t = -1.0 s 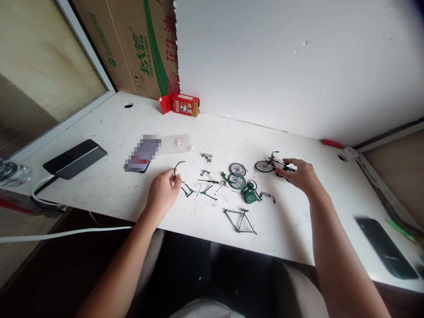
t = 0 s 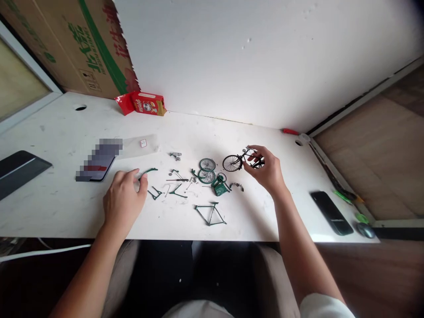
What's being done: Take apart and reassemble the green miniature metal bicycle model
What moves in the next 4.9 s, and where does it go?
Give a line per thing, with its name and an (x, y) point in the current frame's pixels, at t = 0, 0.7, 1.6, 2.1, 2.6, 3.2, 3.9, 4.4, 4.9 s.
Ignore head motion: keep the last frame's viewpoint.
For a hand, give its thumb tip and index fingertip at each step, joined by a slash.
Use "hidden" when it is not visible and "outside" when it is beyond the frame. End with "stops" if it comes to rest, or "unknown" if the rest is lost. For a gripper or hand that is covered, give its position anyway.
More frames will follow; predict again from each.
black miniature bicycle: (243, 160) (231, 189) (222, 196) (221, 204) (220, 208) (222, 207) (220, 206) (219, 205) (191, 182)
left hand: (146, 176)/(142, 171) (217, 191)/(222, 182) (218, 199)/(223, 190) (220, 200)/(217, 193) (220, 202)/(220, 204) (222, 205)/(221, 200) (213, 196)/(220, 200) (216, 203)/(220, 198) (178, 181)/(178, 171)
right hand: (245, 162)/(247, 148) (226, 196)/(228, 174) (231, 193)/(233, 181) (248, 194)/(230, 182) (232, 195)/(229, 191) (233, 192)/(228, 190) (233, 194)/(230, 191) (234, 192)/(229, 190) (238, 184)/(236, 172)

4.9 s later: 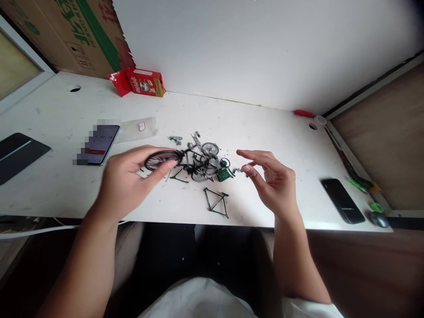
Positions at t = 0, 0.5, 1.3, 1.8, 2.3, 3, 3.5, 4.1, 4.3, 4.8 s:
black miniature bicycle: (187, 163) (144, 133) (140, 130) (140, 128) (149, 132) (147, 132) (144, 136) (144, 140) stops
green front fork: hidden hidden hidden hidden (231, 172) (256, 177) (231, 189) (240, 196) (243, 198) (251, 204)
left hand: (176, 163)/(175, 152) (124, 140)/(119, 122) (120, 134)/(113, 123) (125, 136)/(114, 122) (134, 138)/(126, 124) (134, 136)/(126, 130) (137, 148)/(128, 137) (146, 147)/(133, 133) (202, 181)/(201, 177) (207, 190)/(208, 194)
right hand: (243, 167)/(241, 154) (220, 168)/(216, 162) (227, 163)/(222, 158) (243, 174)/(239, 171) (231, 174)/(225, 170) (247, 178)/(249, 184) (226, 193)/(231, 199) (229, 192)/(226, 197) (233, 195)/(227, 196) (239, 188)/(246, 197)

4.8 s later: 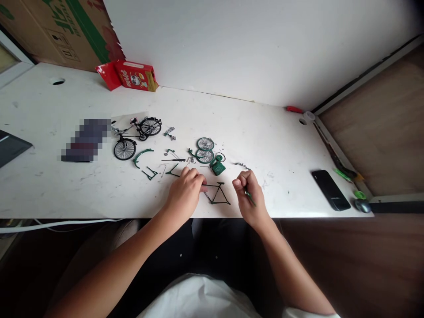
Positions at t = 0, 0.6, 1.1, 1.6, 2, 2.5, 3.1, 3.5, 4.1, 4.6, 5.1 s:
green bicycle frame: (216, 193) (201, 151) (191, 154) (202, 161) (209, 164) (221, 168) (207, 159) (202, 157) (199, 155) (206, 157) (202, 155)
green front fork: (248, 194) (245, 175) (206, 175) (212, 184) (208, 182) (214, 187) (201, 176) (202, 173) (205, 180) (208, 183) (197, 176)
left hand: (203, 184)/(205, 188) (207, 166)/(208, 172) (199, 167)/(201, 171) (207, 176)/(204, 174) (209, 178)/(207, 176) (207, 176)/(208, 177) (195, 167)/(198, 167) (197, 168)/(198, 167) (196, 169)/(198, 169) (200, 173)/(202, 172) (191, 165)/(193, 166)
right hand: (235, 180)/(242, 188) (236, 181)/(226, 170) (213, 177)/(203, 172) (214, 183)/(212, 178) (211, 183)/(209, 185) (208, 185)/(213, 180) (204, 180)/(204, 179) (206, 179)/(209, 173) (207, 186)/(210, 183) (211, 178)/(205, 191) (244, 159)/(238, 161)

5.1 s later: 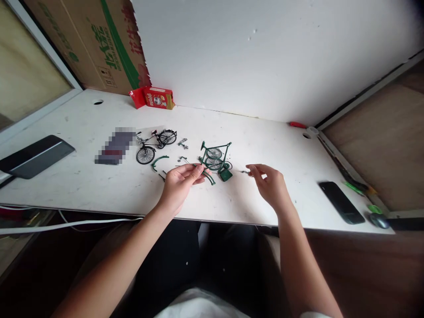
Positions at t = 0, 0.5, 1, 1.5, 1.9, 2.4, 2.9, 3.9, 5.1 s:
green bicycle frame: (215, 156) (220, 165) (222, 177) (221, 189) (220, 187) (219, 188) (213, 189) hidden (214, 179)
miniature silver handlebar: (248, 172) (254, 165) (265, 163) (258, 166) (255, 165) (231, 175) (223, 180) (222, 178) (230, 171)
left hand: (205, 167)/(205, 169) (206, 172)/(205, 169) (208, 177)/(218, 171) (213, 183)/(225, 176) (215, 183)/(221, 181) (216, 188)/(225, 183) (214, 186)/(222, 182) (212, 185)/(219, 179) (214, 182)/(215, 174)
right hand: (250, 166)/(245, 168) (254, 166)/(250, 166) (266, 165)/(258, 166) (259, 168)/(244, 163) (263, 165)/(244, 170) (234, 183)/(229, 170) (228, 187)/(225, 176) (223, 190)/(223, 178) (232, 179)/(233, 169)

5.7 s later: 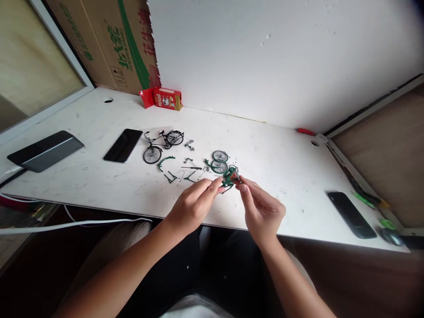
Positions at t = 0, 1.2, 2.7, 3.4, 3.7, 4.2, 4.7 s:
black miniature bicycle: (162, 145) (164, 143) (186, 145) (166, 141) (145, 135) (154, 142) (152, 148)
green bicycle frame: (227, 184) (222, 182) (224, 181) (223, 182) (226, 180) (224, 182) (219, 193)
miniature silver handlebar: (237, 178) (232, 174) (233, 175) (233, 175) (235, 173) (236, 173) (228, 181)
left hand: (217, 190)/(228, 179) (154, 141)/(141, 143) (181, 153)/(181, 146) (161, 140)/(156, 132) (148, 133)/(143, 131) (151, 143)/(143, 139) (164, 147)/(156, 141)
right hand: (241, 187)/(239, 178) (235, 182)/(234, 174) (237, 181)/(236, 175) (237, 181)/(235, 175) (240, 180)/(239, 174) (241, 180)/(241, 176) (233, 182)/(231, 181)

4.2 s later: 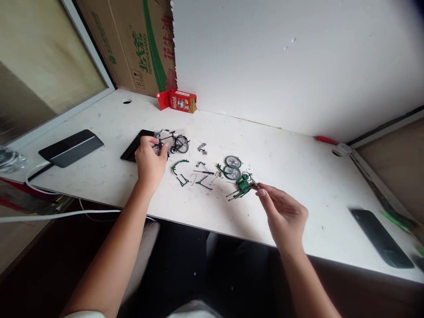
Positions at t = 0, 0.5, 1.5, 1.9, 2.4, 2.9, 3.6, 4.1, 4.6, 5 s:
green bicycle frame: (240, 191) (233, 202) (202, 217) (201, 217) (198, 215) (196, 214) (193, 217) (197, 215) stops
green front fork: (234, 196) (235, 204) (208, 210) stops
miniature silver handlebar: (253, 183) (244, 190) (211, 197) stops
left hand: (166, 145)/(158, 141) (179, 150)/(172, 145) (209, 196)/(209, 197) (210, 198)/(210, 200) (208, 196)/(208, 199) stops
right hand: (259, 191)/(259, 186) (250, 193)/(247, 191) (218, 180)/(213, 181) (211, 178)/(214, 180) (232, 166)/(227, 164) (211, 179)/(208, 179) (231, 157)/(227, 157) (244, 189)/(241, 179) (219, 171)/(215, 171) (211, 174)/(209, 174)

